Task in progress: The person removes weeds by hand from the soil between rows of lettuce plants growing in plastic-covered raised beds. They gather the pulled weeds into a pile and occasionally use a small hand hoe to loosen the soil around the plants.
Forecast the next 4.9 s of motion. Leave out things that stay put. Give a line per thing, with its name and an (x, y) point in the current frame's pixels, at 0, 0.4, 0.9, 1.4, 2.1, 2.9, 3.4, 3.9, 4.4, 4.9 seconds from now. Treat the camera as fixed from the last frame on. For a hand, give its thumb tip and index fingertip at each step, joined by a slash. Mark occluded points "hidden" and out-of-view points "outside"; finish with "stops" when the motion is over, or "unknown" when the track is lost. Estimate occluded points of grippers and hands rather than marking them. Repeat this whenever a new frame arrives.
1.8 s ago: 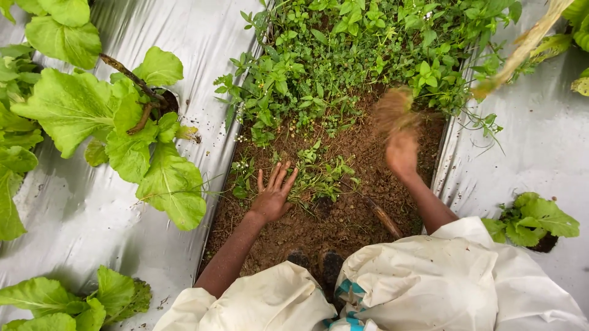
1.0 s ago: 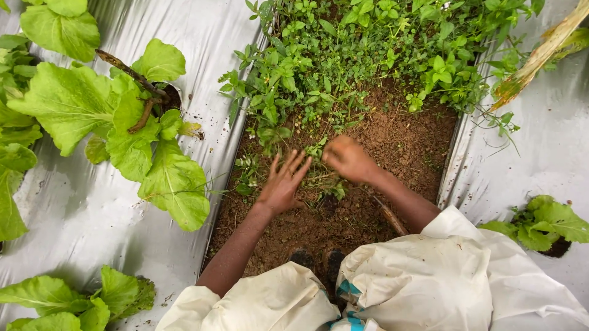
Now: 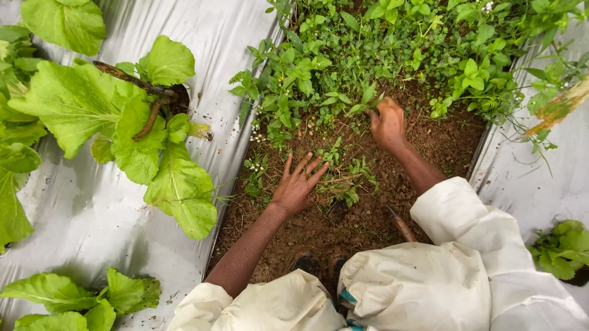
small narrow-leaved weed bunch: (365, 101) (377, 114) (390, 95) (384, 131) (377, 110) (411, 100) (324, 177) hidden hidden hidden
right hand: (369, 113)/(369, 107) (370, 118)/(379, 104) (379, 106)/(375, 102) (390, 138)/(382, 146) (384, 123)/(395, 114) (427, 94)/(418, 109) (320, 170)/(323, 184) (337, 137)/(338, 126) (366, 153)/(366, 153) (363, 151)/(353, 141)

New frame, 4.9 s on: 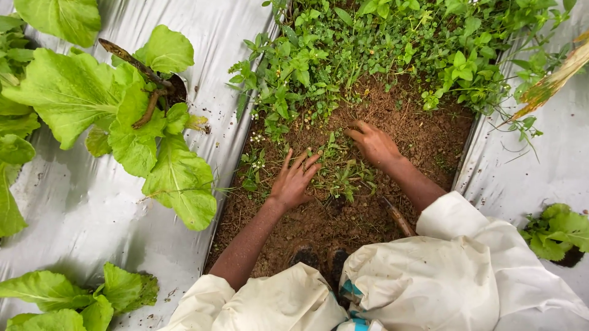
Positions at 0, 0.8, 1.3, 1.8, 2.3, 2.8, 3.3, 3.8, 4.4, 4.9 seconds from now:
grassy weed clump with thick roots: hidden (384, 69) (364, 81) (361, 84) (364, 84) (353, 90) (390, 94) (502, 68) (318, 144) hidden
left hand: (316, 200)/(321, 165) (313, 200)/(322, 164) (313, 200)/(322, 165) (313, 199)/(322, 163) (312, 198)/(322, 163) (312, 198)/(322, 163) (314, 198)/(323, 163) (316, 201)/(325, 158) (324, 201)/(320, 150) (323, 204)/(320, 150)
right hand: (358, 143)/(347, 133) (395, 69)/(393, 69) (358, 103)/(357, 93) (360, 105)/(361, 104) (357, 93)/(356, 98) (351, 101)/(353, 103) (396, 106)/(393, 121) (538, 69)/(540, 99) (323, 162)/(319, 148) (305, 119)/(331, 101)

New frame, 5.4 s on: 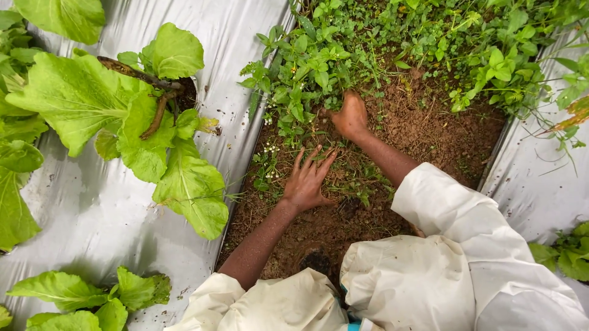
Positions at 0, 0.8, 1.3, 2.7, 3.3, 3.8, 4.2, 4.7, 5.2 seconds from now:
thin weed sprigs: (344, 90) (340, 98) (354, 98) (344, 101) (343, 99) (355, 96) (415, 111) (322, 143) hidden
left hand: (335, 204)/(336, 151) (335, 204)/(335, 151) (335, 204)/(334, 153) (331, 203)/(329, 154) (330, 202)/(329, 153) (330, 201)/(329, 152) (332, 201)/(330, 154) (331, 202)/(326, 161) (328, 200)/(327, 162)
right hand: (322, 114)/(340, 101) (344, 113)/(341, 108) (359, 94)/(355, 92) (335, 126)/(343, 116) (342, 125)/(345, 111) (359, 108)/(356, 105) (432, 100)/(427, 94) (333, 147)/(327, 143) (319, 113)/(315, 100)

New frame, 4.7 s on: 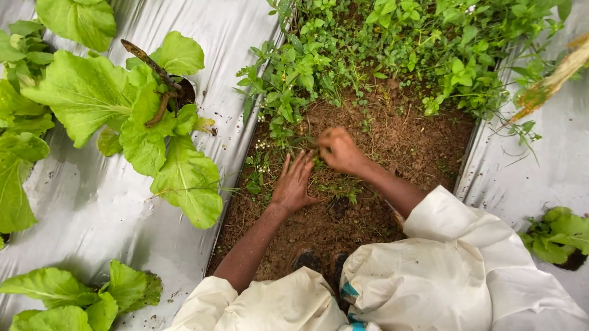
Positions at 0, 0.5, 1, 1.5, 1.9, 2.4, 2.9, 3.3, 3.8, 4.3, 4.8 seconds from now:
small green weed tuft: hidden (310, 101) (312, 102) (324, 150) (310, 145) hidden hidden hidden hidden hidden hidden
leafy weed with white flowers: (286, 79) (286, 79) (286, 79) (286, 79) (286, 79) (280, 69) (311, 87) (363, 111) (295, 153) (276, 164) (276, 164)
left hand: (321, 202)/(315, 162) (318, 200)/(316, 162) (318, 199)/(316, 162) (320, 197)/(314, 162) (320, 199)/(323, 155) (317, 198)/(321, 158) (315, 196)/(319, 157) (317, 195)/(320, 153) (322, 198)/(331, 171) (319, 198)/(319, 157) (321, 198)/(320, 156)
right hand: (321, 147)/(316, 144) (308, 120)/(303, 108) (317, 101)/(314, 103) (344, 159)/(340, 160) (321, 132)/(317, 120) (279, 97)/(281, 94) (322, 112)/(320, 110) (369, 114)/(367, 122) (330, 161)/(330, 163) (286, 138)/(277, 120) (307, 131)/(305, 131)

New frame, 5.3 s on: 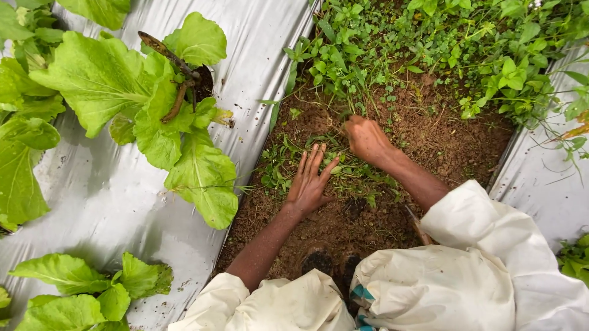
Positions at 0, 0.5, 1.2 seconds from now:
right hand: (349, 127)/(349, 134) (338, 135)/(344, 119) (314, 143)/(314, 146)

